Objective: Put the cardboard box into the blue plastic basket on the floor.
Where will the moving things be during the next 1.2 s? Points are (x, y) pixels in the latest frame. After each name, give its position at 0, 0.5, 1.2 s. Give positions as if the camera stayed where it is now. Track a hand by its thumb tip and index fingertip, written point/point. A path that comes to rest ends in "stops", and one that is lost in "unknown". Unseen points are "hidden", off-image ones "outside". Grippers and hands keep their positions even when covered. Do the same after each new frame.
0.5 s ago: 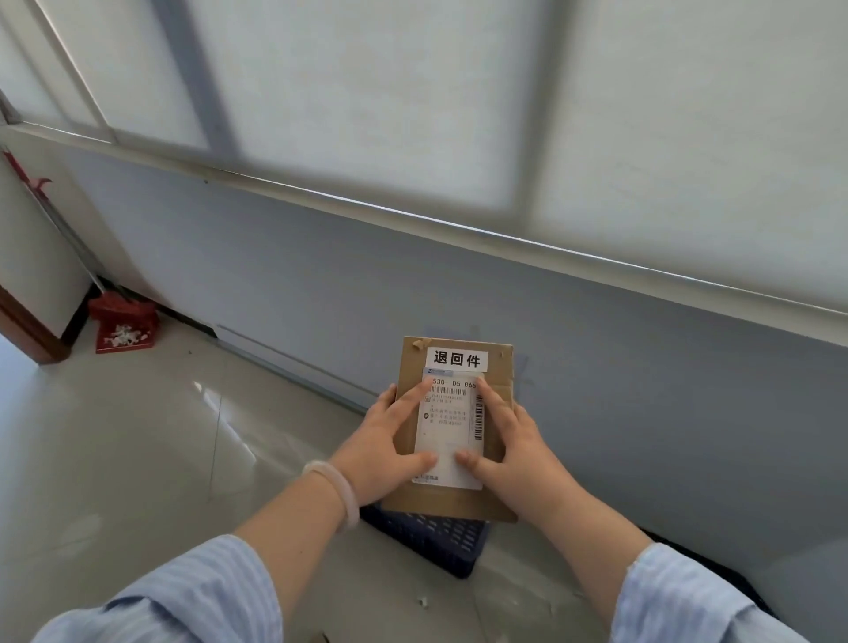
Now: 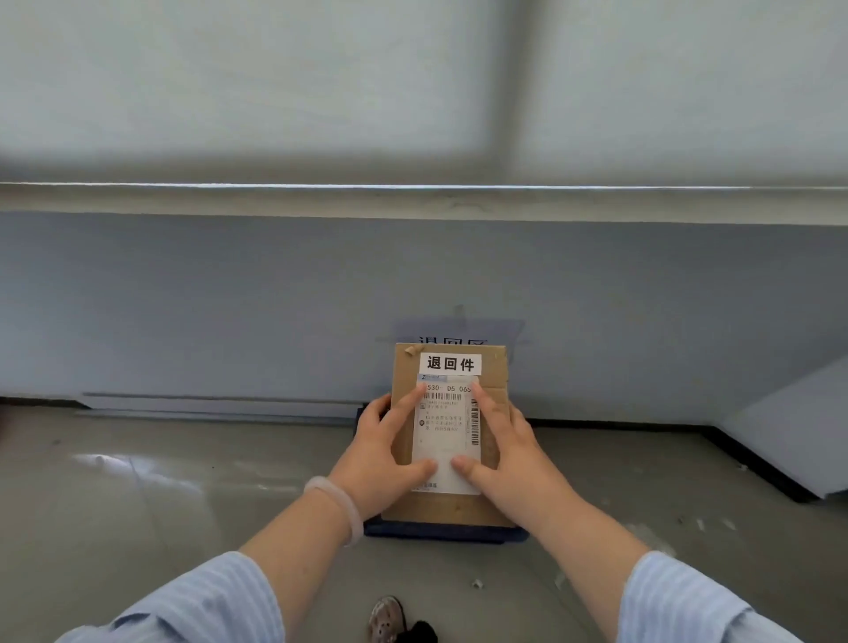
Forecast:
brown cardboard box with white labels: (448, 434) (433, 439) (431, 479)
left hand: (435, 460)/(426, 383) (432, 459)/(421, 408) (428, 496)/(424, 457)
right hand: (450, 455)/(474, 377) (435, 455)/(453, 413) (433, 493)/(442, 459)

